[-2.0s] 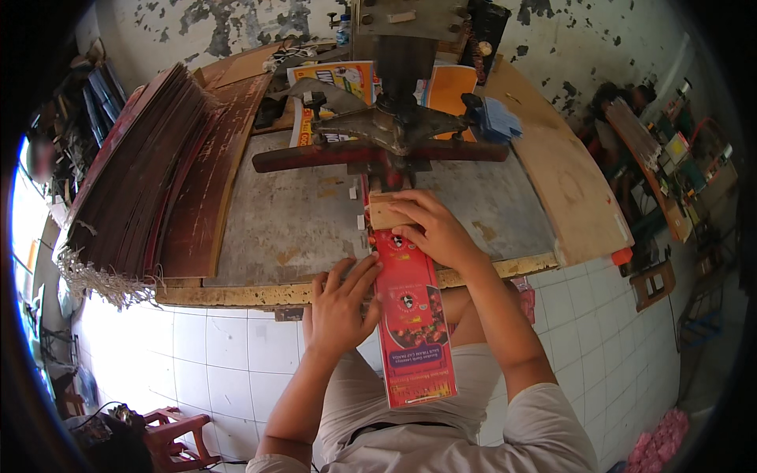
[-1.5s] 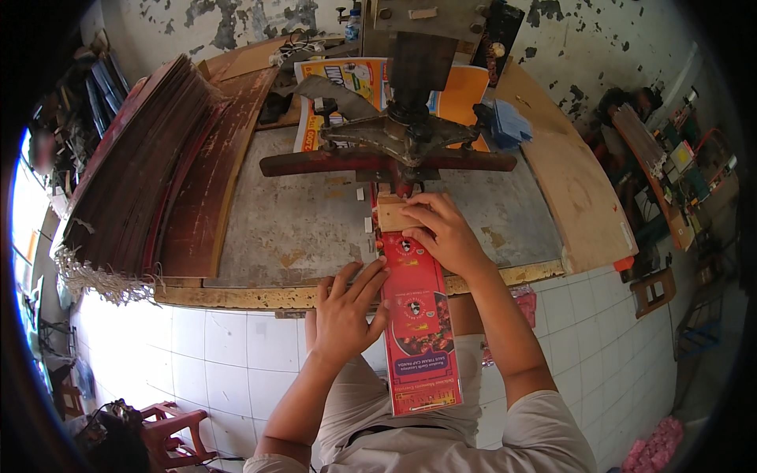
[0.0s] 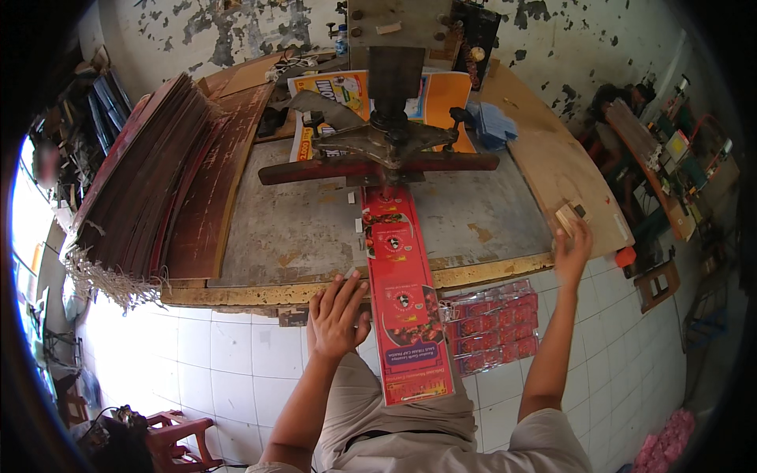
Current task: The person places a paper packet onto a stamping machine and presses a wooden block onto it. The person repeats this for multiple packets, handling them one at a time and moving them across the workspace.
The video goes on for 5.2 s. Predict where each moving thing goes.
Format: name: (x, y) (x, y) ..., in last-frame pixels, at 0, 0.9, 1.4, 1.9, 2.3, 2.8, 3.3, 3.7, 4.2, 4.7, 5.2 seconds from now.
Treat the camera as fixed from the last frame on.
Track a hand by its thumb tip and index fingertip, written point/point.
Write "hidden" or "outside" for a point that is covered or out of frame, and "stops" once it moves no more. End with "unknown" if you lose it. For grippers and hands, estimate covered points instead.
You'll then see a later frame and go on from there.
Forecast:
red printed paper packet: (405, 298) (405, 298) (405, 298) (405, 298) (401, 282) (396, 257) stops
left hand: (363, 309)/(361, 284) (356, 313)/(353, 287) (364, 314)/(362, 288) (367, 315)/(366, 289) (379, 315)/(380, 289) (371, 301)/(372, 271) stops
right hand: (557, 231)/(566, 221) (478, 285)/(481, 260) (480, 294)/(484, 267) (432, 404)/(438, 337) (421, 384)/(435, 322) (412, 344)/(422, 281) (410, 348)/(423, 278) (410, 347)/(424, 278) (411, 347)/(425, 278) (411, 348)/(425, 278) (455, 314)/(461, 263)

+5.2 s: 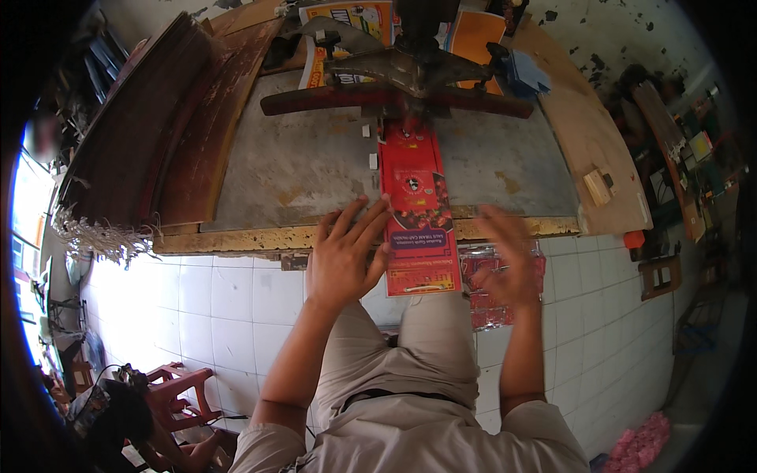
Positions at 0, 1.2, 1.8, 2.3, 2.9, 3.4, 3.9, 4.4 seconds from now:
small translucent scrap: hidden hidden hidden hidden hidden hidden (556, 178) (603, 152)
right hand: (475, 271)/(487, 215) (531, 198)/(531, 188) (541, 187)/(540, 183) (543, 187)/(539, 177) (551, 191)/(551, 188) (551, 187)/(548, 182) (556, 176)/(552, 173) (595, 158)/(594, 148)

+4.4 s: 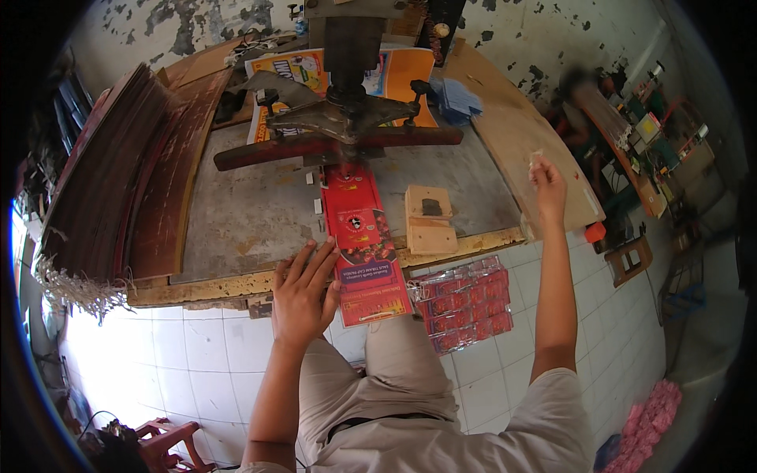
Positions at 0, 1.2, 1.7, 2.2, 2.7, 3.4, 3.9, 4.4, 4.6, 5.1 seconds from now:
wooden block with dark patch: (431, 220) (431, 220) (429, 220) (428, 221) (428, 218) (375, 244) (343, 187) stops
small translucent scrap: (536, 157) (420, 189) hidden hidden hidden hidden hidden hidden hidden hidden
right hand: (529, 166)/(526, 156) (429, 194)/(421, 189) (429, 215)/(421, 195) (428, 219)/(416, 201) (426, 250)/(423, 225) (393, 289)/(380, 260) (349, 212)/(345, 190) (350, 215)/(348, 192) stops

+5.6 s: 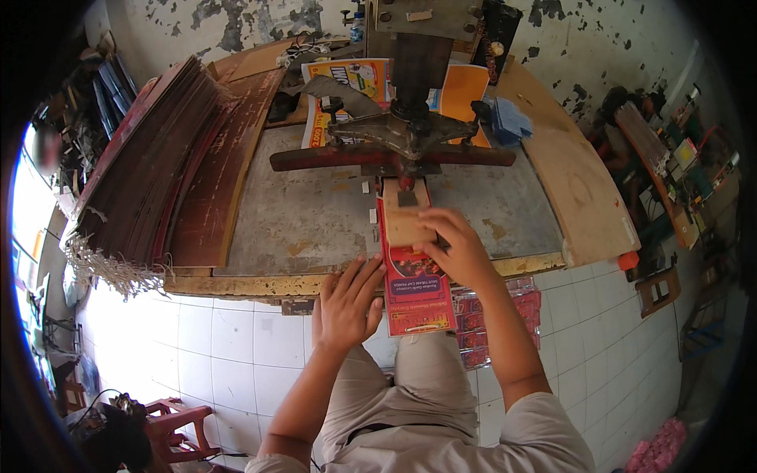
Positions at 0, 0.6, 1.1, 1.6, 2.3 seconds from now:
wooden block with dark patch: (408, 213) (582, 213) stops
left hand: (379, 298)/(381, 266) (375, 308)/(371, 283) stops
right hand: (419, 250)/(422, 225) (578, 221)/(586, 212) (578, 223)/(585, 213) (552, 236)/(562, 224) (425, 340)/(431, 297)

